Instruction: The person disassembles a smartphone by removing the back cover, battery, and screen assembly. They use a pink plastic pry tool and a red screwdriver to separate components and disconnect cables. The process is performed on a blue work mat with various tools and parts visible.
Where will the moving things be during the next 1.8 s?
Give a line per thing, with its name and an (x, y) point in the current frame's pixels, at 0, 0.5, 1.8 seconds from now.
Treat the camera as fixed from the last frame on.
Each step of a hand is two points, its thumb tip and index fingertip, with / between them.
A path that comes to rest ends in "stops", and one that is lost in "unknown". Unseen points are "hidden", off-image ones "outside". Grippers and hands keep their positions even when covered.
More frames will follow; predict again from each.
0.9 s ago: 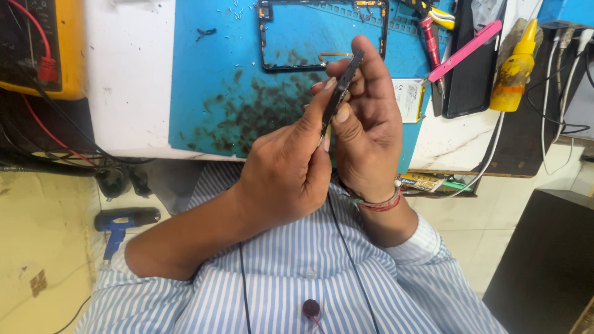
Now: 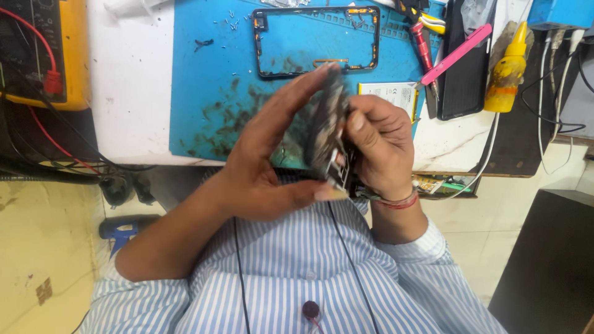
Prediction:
opened smartphone with exposed circuitry: (331, 133) (308, 142) (317, 143)
left hand: (329, 187)/(320, 85) (334, 179)/(303, 95) (329, 179)/(310, 101)
right hand: (356, 116)/(338, 109) (349, 160)/(368, 145) (338, 162)/(371, 157)

